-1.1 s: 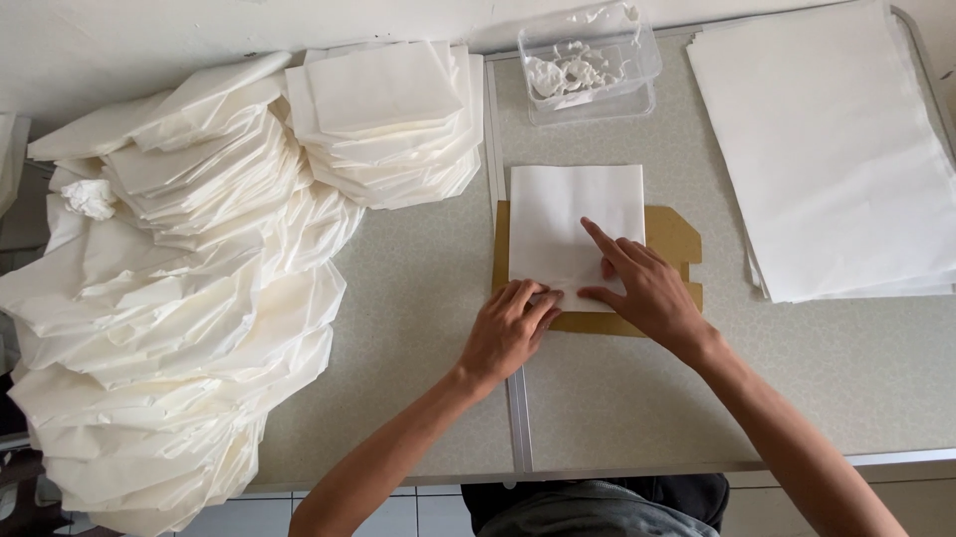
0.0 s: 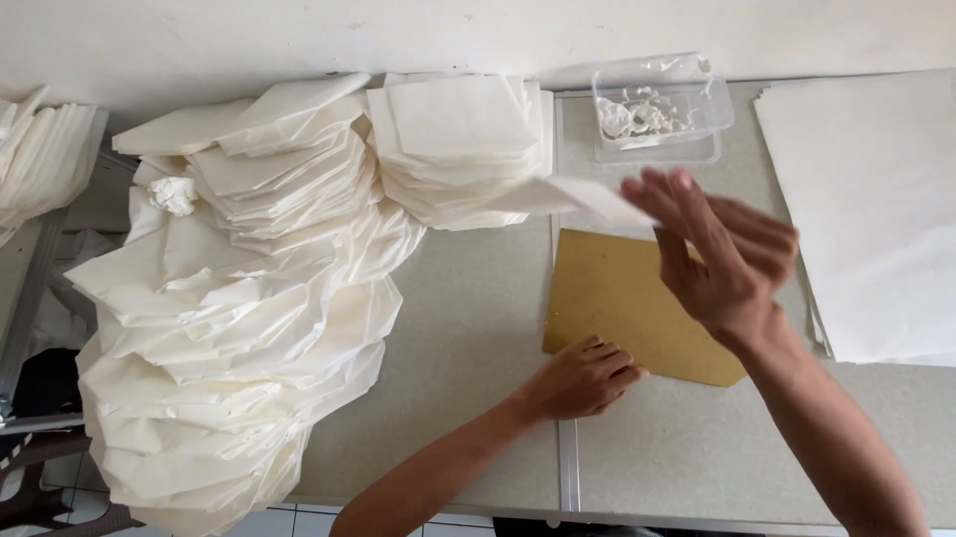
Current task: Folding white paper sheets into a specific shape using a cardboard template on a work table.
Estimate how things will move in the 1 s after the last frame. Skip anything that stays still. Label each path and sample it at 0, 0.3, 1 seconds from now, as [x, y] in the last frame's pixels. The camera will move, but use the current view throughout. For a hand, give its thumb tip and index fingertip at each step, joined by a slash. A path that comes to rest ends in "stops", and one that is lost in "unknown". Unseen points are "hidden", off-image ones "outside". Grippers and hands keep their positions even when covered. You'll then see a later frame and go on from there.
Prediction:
folded white paper sheet: [575, 201] [482, 105] [433, 115]
right hand: [664, 190]/[680, 179] [541, 94]/[520, 86] [467, 202]/[453, 125]

